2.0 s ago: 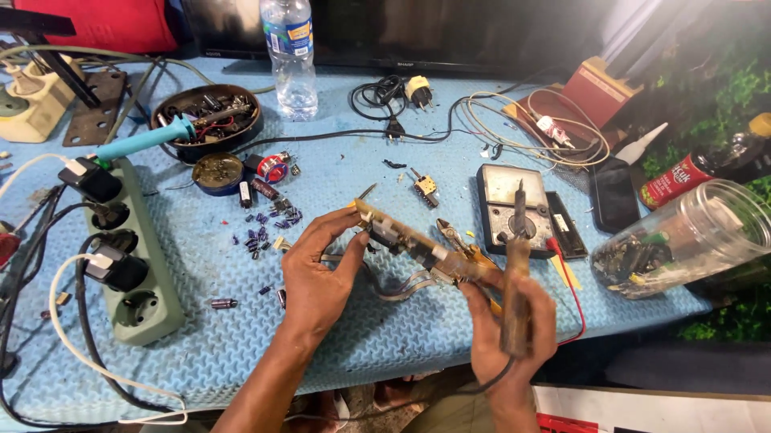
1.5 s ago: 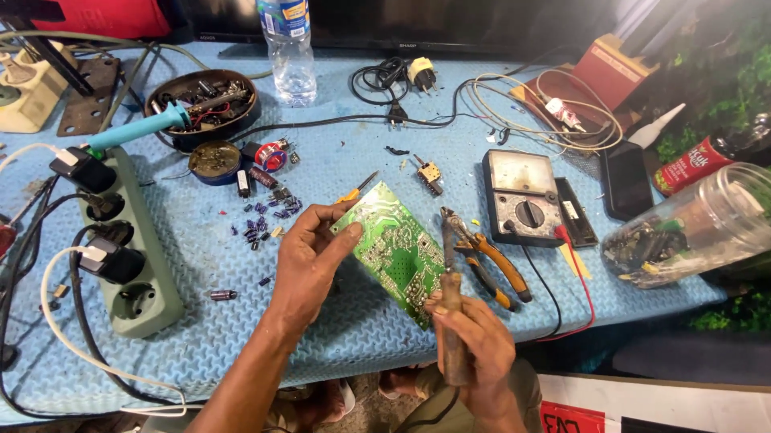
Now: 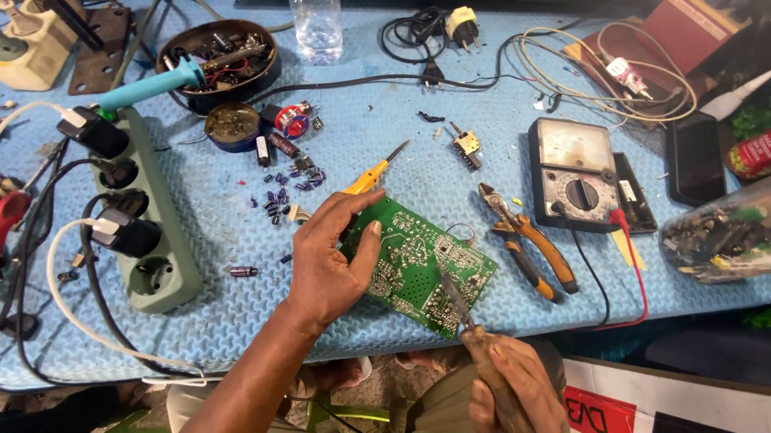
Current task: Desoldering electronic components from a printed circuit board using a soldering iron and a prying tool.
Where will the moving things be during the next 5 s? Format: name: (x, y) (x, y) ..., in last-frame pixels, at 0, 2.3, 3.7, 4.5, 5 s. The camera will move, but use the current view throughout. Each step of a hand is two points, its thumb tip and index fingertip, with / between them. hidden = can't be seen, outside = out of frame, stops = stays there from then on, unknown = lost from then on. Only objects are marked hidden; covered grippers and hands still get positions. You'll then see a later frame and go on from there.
wooden-handled soldering iron: (479, 349) (467, 336) (473, 345) (470, 349) (464, 345)
left hand: (376, 223)/(381, 194) (384, 211)/(391, 191) (385, 205)/(387, 213) stops
right hand: (481, 381)/(494, 349) (464, 369)/(483, 345) (463, 375)/(476, 356) (465, 383)/(475, 361) (458, 376)/(466, 353)

